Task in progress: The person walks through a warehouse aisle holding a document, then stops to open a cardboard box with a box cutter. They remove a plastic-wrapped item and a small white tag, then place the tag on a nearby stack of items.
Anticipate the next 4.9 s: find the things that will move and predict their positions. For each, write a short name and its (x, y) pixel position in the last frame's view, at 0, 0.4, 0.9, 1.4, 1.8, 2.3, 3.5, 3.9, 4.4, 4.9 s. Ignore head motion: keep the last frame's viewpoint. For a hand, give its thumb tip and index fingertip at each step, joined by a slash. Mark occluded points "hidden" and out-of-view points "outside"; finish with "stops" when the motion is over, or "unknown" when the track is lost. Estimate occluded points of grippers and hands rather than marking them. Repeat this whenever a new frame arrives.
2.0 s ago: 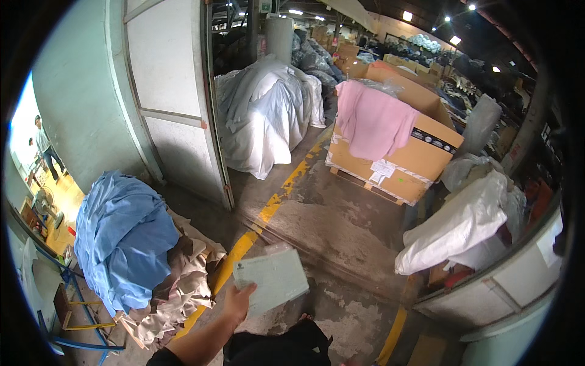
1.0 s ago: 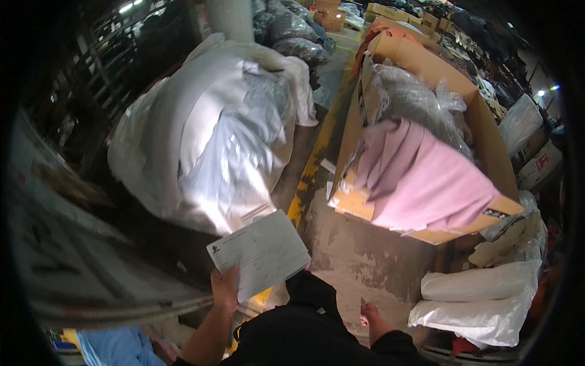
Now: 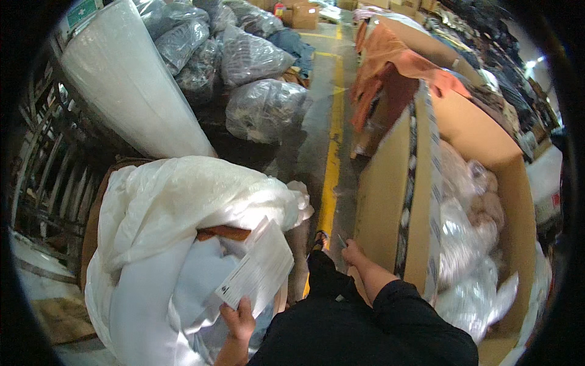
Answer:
stack of white paper forms: (258, 268) (324, 146) (326, 70) (331, 45) (303, 50) (320, 20) (289, 13) (284, 21) (238, 19) (221, 29)
black box cutter: (343, 242) (349, 167) (358, 102) hidden hidden hidden hidden hidden hidden (211, 15)
left hand: (245, 297)/(247, 295) (312, 155)/(307, 158) (320, 71)/(319, 74) (324, 43)/(322, 45) (300, 48)/(297, 49) (317, 19)/(315, 20) (289, 12)/(287, 13) (284, 20)/(283, 22) (239, 18)/(237, 20) (221, 28)/(221, 30)
right hand: (342, 251)/(348, 245) (349, 170)/(348, 167) (355, 103)/(358, 108) (360, 71)/(361, 75) (361, 16)/(359, 17) (373, 3)/(373, 5) outside outside (275, 16)/(276, 16) (213, 15)/(212, 16)

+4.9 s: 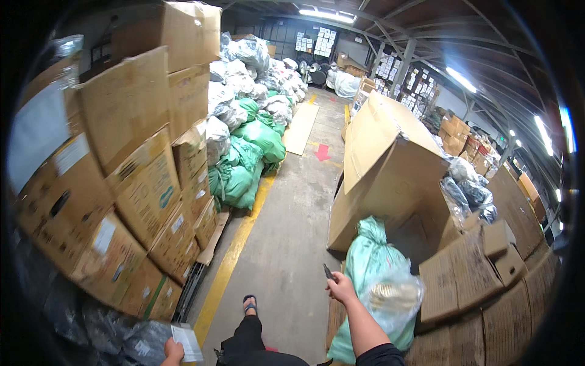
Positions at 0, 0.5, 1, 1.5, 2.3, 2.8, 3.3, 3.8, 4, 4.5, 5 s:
stack of white paper forms: (186, 343) (257, 183) (254, 162) (300, 114) (318, 90) (336, 86) (339, 82) (341, 80) (343, 79) stops
black box cutter: (328, 273) (342, 218) (324, 129) (347, 114) (350, 121) (355, 101) (353, 92) (351, 86) (350, 83) (347, 80) (346, 78)
left hand: (179, 344)/(176, 341) (249, 182)/(248, 181) (252, 160)/(249, 160) (297, 112)/(295, 112) (316, 87)/(314, 87) (333, 84)/(332, 85) (336, 80)/(336, 80) (338, 77)/(338, 78) (341, 76)/(341, 77) (346, 79)/(347, 80) (347, 78)/(347, 80)
right hand: (328, 282)/(326, 280) (342, 222)/(342, 220) (327, 131)/(325, 129) (344, 113)/(343, 113) (348, 120)/(347, 121) (353, 100)/(354, 102) (349, 103)/(349, 103) (348, 96)/(349, 98) (349, 82)/(350, 84) (347, 80)/(348, 81) (347, 79)/(347, 80)

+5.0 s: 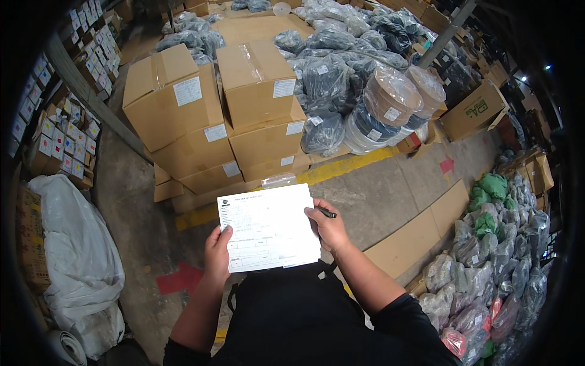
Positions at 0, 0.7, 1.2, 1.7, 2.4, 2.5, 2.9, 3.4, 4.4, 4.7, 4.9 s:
black box cutter: (325, 212) (319, 198) (312, 201) (323, 197) (326, 196) (326, 196) (325, 196) (326, 199) (322, 204) stops
left hand: (229, 229)/(236, 222) (231, 232)/(237, 226) (228, 239)/(232, 231) (231, 229)/(234, 217) (234, 226)/(238, 216) (233, 226)/(238, 217) (233, 227)/(238, 217) (234, 228)/(239, 220) (225, 221)/(230, 215) (137, 226)/(174, 200) unknown
right hand: (307, 210)/(304, 204) (301, 197)/(298, 195) (294, 200)/(292, 198) (303, 194)/(299, 193) (307, 194)/(302, 192) (307, 194)/(302, 192) (306, 194)/(302, 192) (308, 196)/(304, 195) (306, 205)/(303, 197) (313, 209)/(309, 199) (310, 207)/(307, 199)

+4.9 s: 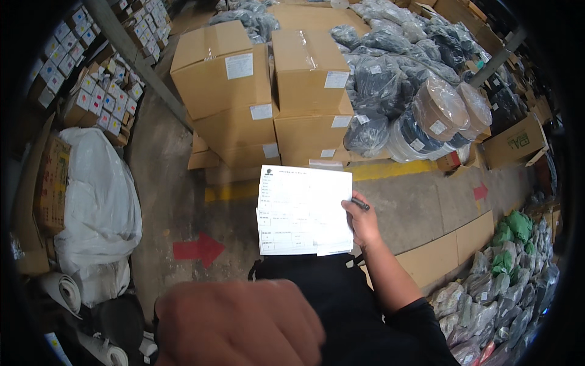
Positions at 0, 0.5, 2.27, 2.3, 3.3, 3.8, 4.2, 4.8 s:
stack of white paper forms: (305, 210) (307, 210) (307, 238) (308, 239) (300, 256) (298, 255) (298, 254) (307, 238)
black box cutter: (360, 203) (362, 203) (357, 228) (358, 230) (350, 248) (349, 247) (350, 246) (368, 236)
right hand: (344, 203)/(342, 193) (345, 202)/(343, 192) (342, 228)/(339, 218) (343, 229)/(340, 220) (336, 249)/(333, 239) (334, 248)/(331, 238) (335, 246)/(332, 237) (351, 231)/(349, 223)

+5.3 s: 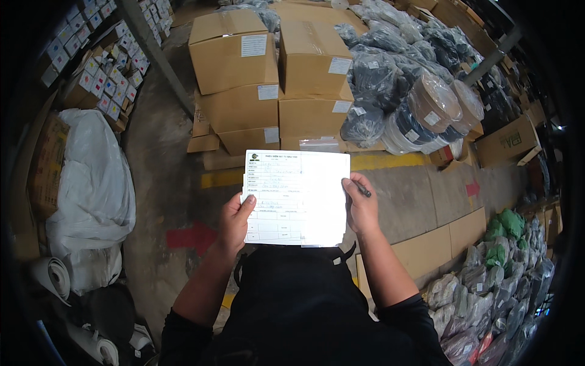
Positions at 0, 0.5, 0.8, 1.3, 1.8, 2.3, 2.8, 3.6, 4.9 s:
stack of white paper forms: (296, 199) (284, 197) (296, 200) (380, 183) (422, 180) (416, 173) (405, 124) (395, 111) (442, 93)
black box cutter: (362, 189) (355, 180) (408, 181) (430, 189) (458, 196) (475, 196) (446, 151) (437, 136) hidden
left hand: (252, 198)/(261, 193) (236, 202)/(242, 193) (252, 193)/(257, 182) (343, 172)/(346, 168) (398, 163)/(396, 162) (398, 142)/(401, 142) (382, 97)/(382, 100) (373, 84)/(369, 86) (279, 68)/(268, 81)
right hand: (346, 181)/(345, 177) (333, 169)/(330, 174) (399, 160)/(395, 158) (423, 173)/(419, 174) (453, 182)/(451, 183) (475, 182)/(473, 182) (440, 136)/(441, 138) (431, 125)/(429, 125) (388, 68)/(383, 69)

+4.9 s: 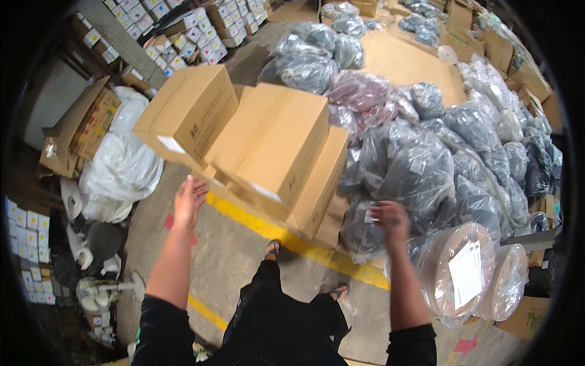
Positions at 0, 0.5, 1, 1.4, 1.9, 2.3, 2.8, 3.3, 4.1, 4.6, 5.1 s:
black box cutter: hidden (334, 156) (351, 329) (337, 350) (331, 277) (334, 236) (310, 163) (314, 154) (324, 132) stops
small taped cardboard box with white label: (270, 146) (280, 146) (310, 258) (310, 321) (299, 278) stops
left hand: (189, 176)/(196, 177) (230, 119)/(249, 129) (235, 237)/(268, 210) (294, 302)/(297, 297) (292, 296)/(294, 297) (245, 247)/(249, 244) (253, 203)/(256, 194) (253, 205)/(257, 196) (253, 206)/(257, 199) unknown
right hand: (387, 207)/(382, 204) (330, 141)/(327, 148) (349, 312)/(344, 299) (337, 343)/(336, 340) (332, 269)/(329, 267) (343, 237)/(333, 227) (309, 161)/(313, 157) (315, 149)/(319, 149) (316, 125)/(321, 123) stops

